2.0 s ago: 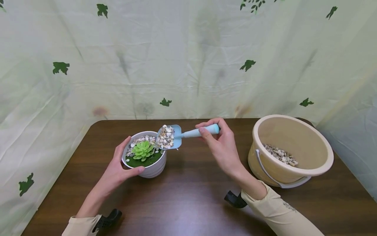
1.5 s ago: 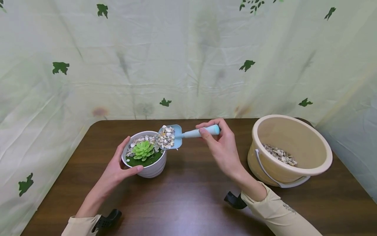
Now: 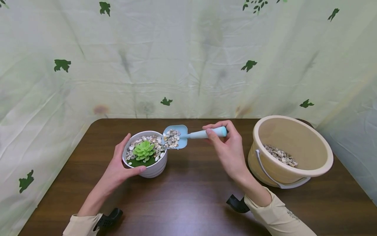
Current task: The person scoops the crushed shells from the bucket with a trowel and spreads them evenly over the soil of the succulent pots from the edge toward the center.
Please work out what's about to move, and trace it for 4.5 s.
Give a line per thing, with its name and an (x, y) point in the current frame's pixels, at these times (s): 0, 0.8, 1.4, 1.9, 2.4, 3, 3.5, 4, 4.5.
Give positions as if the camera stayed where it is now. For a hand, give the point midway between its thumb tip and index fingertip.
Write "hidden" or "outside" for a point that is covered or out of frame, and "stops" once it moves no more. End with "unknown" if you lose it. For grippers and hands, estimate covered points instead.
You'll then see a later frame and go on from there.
right hand: (204, 130) (201, 130) (200, 130) (202, 130) (201, 130) (200, 131) (197, 131) (197, 131) (196, 134)

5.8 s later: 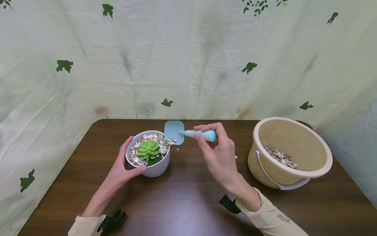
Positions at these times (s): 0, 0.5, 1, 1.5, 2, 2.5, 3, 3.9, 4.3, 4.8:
light blue trowel: (186, 133) (185, 132) (186, 134) (183, 135) (186, 133) (203, 130) (238, 128) (307, 128) (290, 141) (281, 140)
left hand: (134, 151) (135, 150) (135, 150) (136, 150) (135, 150) (129, 156) (127, 182) (224, 168) (255, 146) (262, 140)
right hand: (193, 134) (190, 134) (191, 136) (188, 141) (194, 140) (223, 125) (263, 120) (322, 117) (292, 127) (283, 128)

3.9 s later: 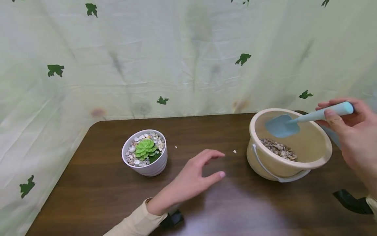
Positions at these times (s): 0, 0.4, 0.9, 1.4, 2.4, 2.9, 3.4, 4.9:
light blue trowel: (303, 119) (287, 133) (277, 133) (280, 136) (300, 138) (298, 133) (295, 128) (202, 141)
left hand: (220, 164) (250, 140) (258, 133) (257, 134) (258, 134) (256, 133) (238, 147) (141, 189)
right hand: (317, 107) (288, 118) (279, 119) (279, 125) (323, 123) unknown

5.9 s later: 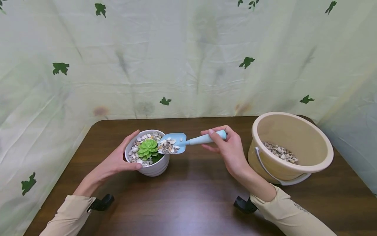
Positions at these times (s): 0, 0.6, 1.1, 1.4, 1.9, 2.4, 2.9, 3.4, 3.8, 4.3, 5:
light blue trowel: (189, 142) (187, 138) (187, 137) (186, 137) (187, 135) (186, 133) stops
right hand: (205, 132) (201, 129) (198, 129) (197, 129) (196, 127) (194, 124) (192, 124) stops

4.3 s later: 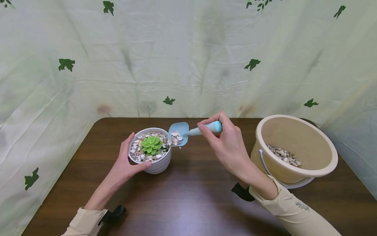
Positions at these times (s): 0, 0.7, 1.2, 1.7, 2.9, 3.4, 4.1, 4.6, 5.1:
right hand: (196, 126) (197, 127) (198, 126) (196, 126) (195, 130) (193, 134) (193, 138) (194, 144) (197, 142)

